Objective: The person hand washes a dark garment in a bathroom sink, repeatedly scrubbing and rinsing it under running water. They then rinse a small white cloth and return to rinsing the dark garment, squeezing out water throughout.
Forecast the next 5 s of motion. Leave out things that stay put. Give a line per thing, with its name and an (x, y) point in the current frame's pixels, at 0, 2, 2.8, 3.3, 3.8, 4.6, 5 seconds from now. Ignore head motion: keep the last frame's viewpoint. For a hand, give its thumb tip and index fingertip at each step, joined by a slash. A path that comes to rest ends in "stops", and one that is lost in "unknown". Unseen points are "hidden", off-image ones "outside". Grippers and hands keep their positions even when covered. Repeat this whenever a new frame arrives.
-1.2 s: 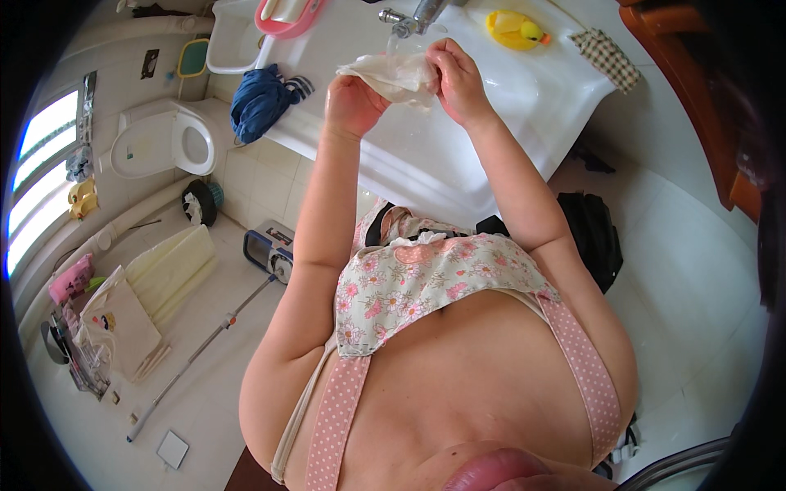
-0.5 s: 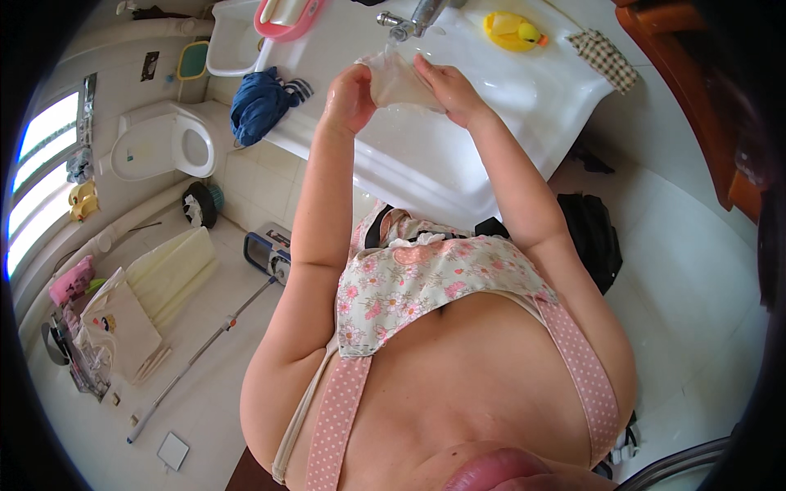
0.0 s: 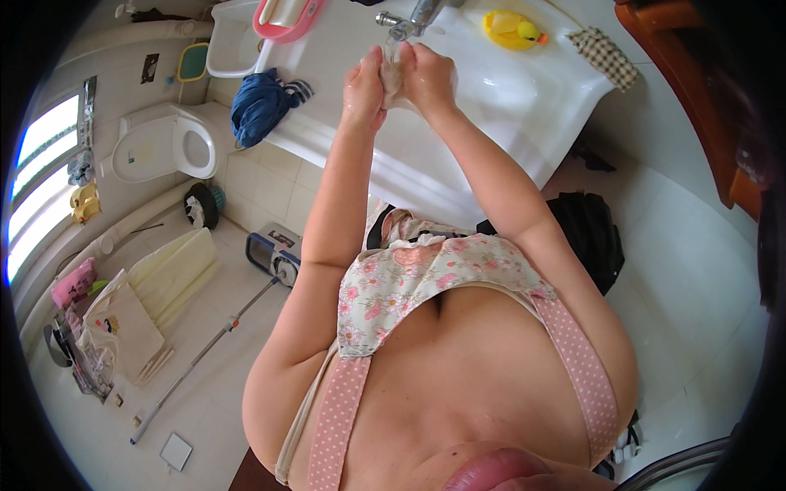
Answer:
small white cloth: (393, 77) (413, 77) (378, 71) (387, 80) hidden hidden hidden
left hand: (372, 52)/(390, 59) (415, 65)/(402, 79) (347, 57)/(368, 52) (355, 56)/(367, 69) (400, 67)/(405, 61) (398, 89)/(390, 50) (397, 81)/(382, 56)
right hand: (405, 47)/(407, 62) (411, 67)/(392, 76) (394, 62)/(389, 59) (398, 61)/(391, 84) (403, 63)/(405, 74) (396, 54)/(375, 74) (386, 55)/(384, 76)

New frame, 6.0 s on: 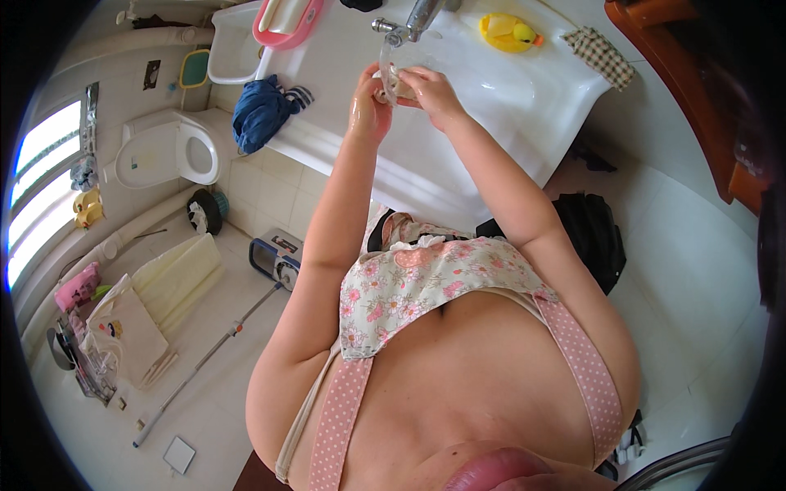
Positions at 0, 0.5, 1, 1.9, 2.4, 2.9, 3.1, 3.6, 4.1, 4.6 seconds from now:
small white cloth: (394, 86) (405, 87) (389, 87) (375, 86) (386, 73) (392, 78) (401, 89) (404, 89) (381, 83) (390, 93)
left hand: (381, 77)/(387, 63) (373, 75)/(394, 68) (367, 78)/(395, 68) (343, 57)/(351, 83) (357, 64)/(362, 64) (379, 71)/(391, 63) (386, 72)/(403, 68) (380, 80)/(397, 70) (347, 63)/(363, 78) (367, 74)/(361, 67)
right hand: (402, 68)/(395, 76) (423, 61)/(415, 73) (374, 71)/(387, 68) (384, 64)/(381, 87) (380, 75)/(393, 66) (387, 77)/(397, 72) (394, 57)/(403, 60) (407, 55)/(411, 63) (389, 65)/(392, 79) (384, 80)/(392, 75)

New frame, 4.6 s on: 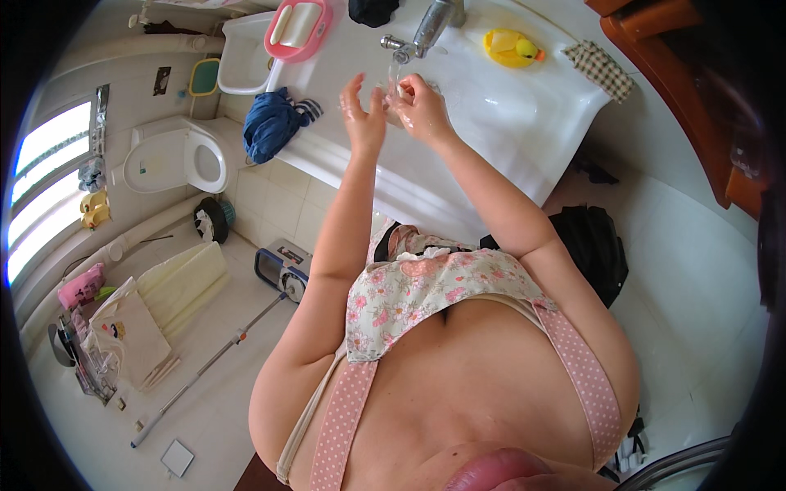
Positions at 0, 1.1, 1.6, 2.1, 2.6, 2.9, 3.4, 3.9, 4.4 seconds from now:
small white cloth: (397, 108) (411, 122) (413, 119) (415, 117) hidden hidden hidden (436, 123) (490, 152)
left hand: (374, 89)/(369, 82) (397, 92)/(394, 67) (380, 72)/(388, 68) (411, 112)/(411, 72) (402, 106)/(392, 80) (416, 126)/(412, 112) (442, 141)/(436, 137) (446, 140)/(442, 111) (395, 139)/(393, 99)
right hand: (391, 95)/(399, 90) (399, 80)/(385, 98) (393, 78)/(397, 73) (406, 72)/(396, 88) (394, 78)/(390, 95) (409, 102)/(414, 120) (425, 125)/(433, 137) (452, 123)/(447, 119) (537, 126)/(522, 117)

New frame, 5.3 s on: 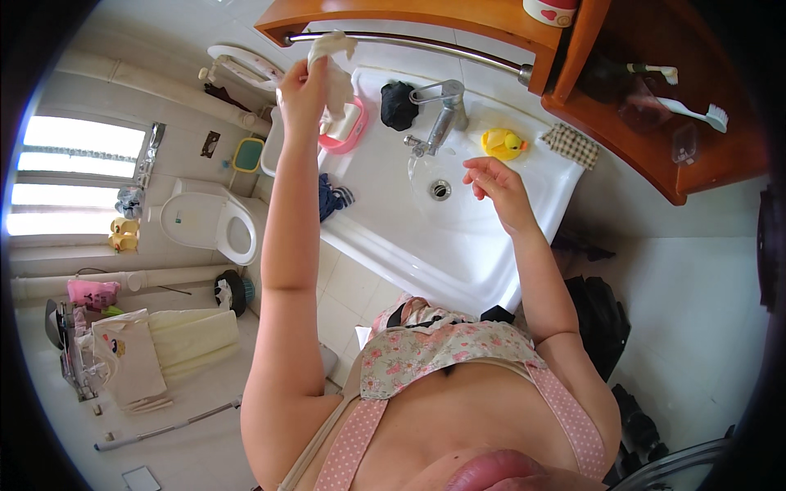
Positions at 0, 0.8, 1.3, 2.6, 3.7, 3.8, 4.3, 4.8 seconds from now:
small black garment: (398, 106) (398, 106) (398, 106) (407, 182) (420, 192) (419, 196) (410, 195) (427, 184)
left hand: (329, 60)/(326, 69) (347, 56)/(329, 42) (393, 159)/(386, 139) (390, 194)/(405, 195) (408, 202)/(411, 203) (408, 203)/(411, 203) (395, 214)/(391, 211) (423, 193)/(416, 191)
right hand: (475, 173)/(466, 167) (434, 189)/(430, 196) (406, 195)/(403, 204) (399, 204)/(405, 192) (423, 162)/(439, 145) (414, 173)/(420, 166) (410, 198)/(404, 204) (424, 152)/(422, 139)

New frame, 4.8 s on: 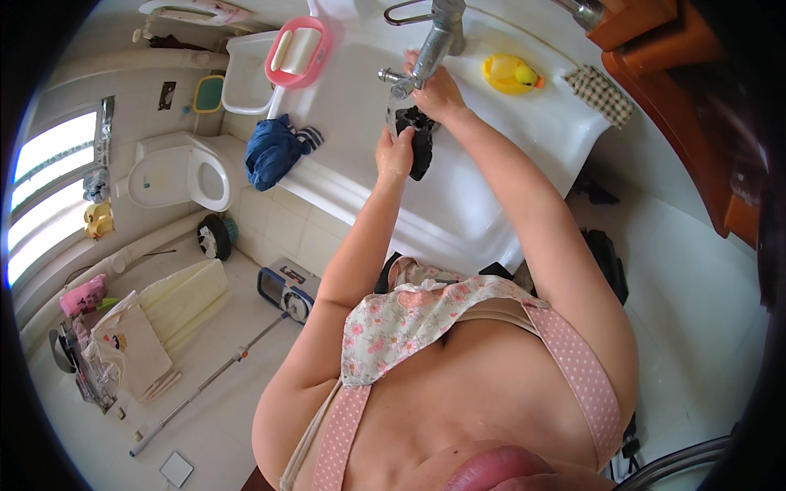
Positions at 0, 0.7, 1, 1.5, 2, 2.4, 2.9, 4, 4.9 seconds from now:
small black garment: (416, 140) (407, 141) (381, 146) (391, 142) (415, 126) (411, 150) (415, 130) (417, 117) (415, 116)
chrome swivel faucet nozzle: (397, 81) (397, 81) (397, 81) (397, 81) (397, 81) (401, 62) (405, 56) stops
left hand: (409, 128)/(401, 124) (396, 128)/(392, 122) (367, 139)/(360, 135) (379, 126)/(376, 120) (408, 121)/(401, 114) (409, 118)/(404, 111) (411, 103)/(412, 96) (403, 86)/(413, 86) (407, 88)/(414, 87)
right hand: (410, 77)/(407, 62) (422, 91)/(426, 78) (405, 121)/(393, 127) (422, 113)/(411, 108) (423, 117)/(430, 96) (403, 73)/(409, 60) (408, 58)/(411, 63) (420, 49)/(417, 49) (422, 45)/(424, 44)

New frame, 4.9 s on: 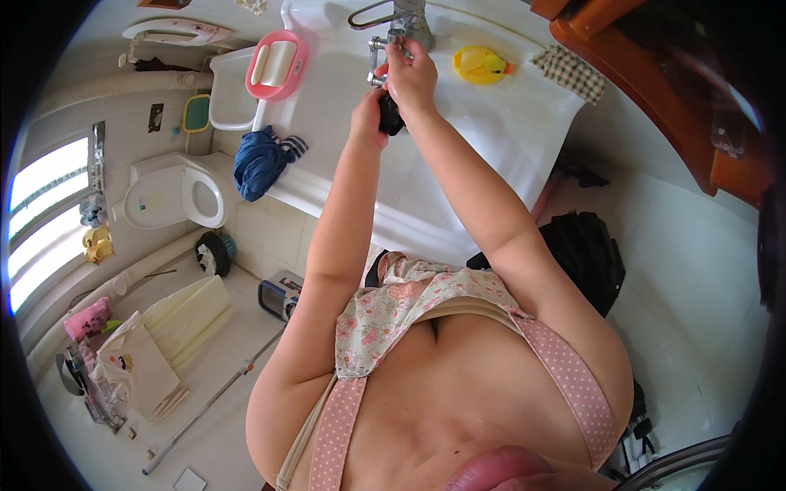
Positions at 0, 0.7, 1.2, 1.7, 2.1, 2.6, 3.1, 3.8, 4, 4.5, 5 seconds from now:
small black garment: (389, 114) (385, 130) (381, 143) (355, 132) (369, 139) (355, 112) (353, 122) (354, 130) (362, 131) (386, 157) (370, 148)
chrome swivel faucet nozzle: (378, 56) (366, 81) (364, 91) stops
left hand: (382, 89)/(389, 87) (375, 87)/(387, 83) (367, 110)/(372, 102) (339, 140)/(342, 127) (329, 129)/(365, 113) (339, 113)/(364, 103) (330, 112)/(350, 105) (324, 113)/(343, 110) (321, 120)/(340, 112) (352, 121)/(376, 119) (345, 130)/(366, 124)
right hand: (389, 46)/(392, 44) (370, 96)/(375, 78) (376, 120)/(373, 94) (350, 130)/(350, 124) (367, 118)/(366, 123) (363, 132)/(381, 101) (368, 119)/(370, 129) (360, 121)/(364, 130) (383, 111)/(373, 122) (401, 173)/(396, 151) (362, 131)/(375, 138)

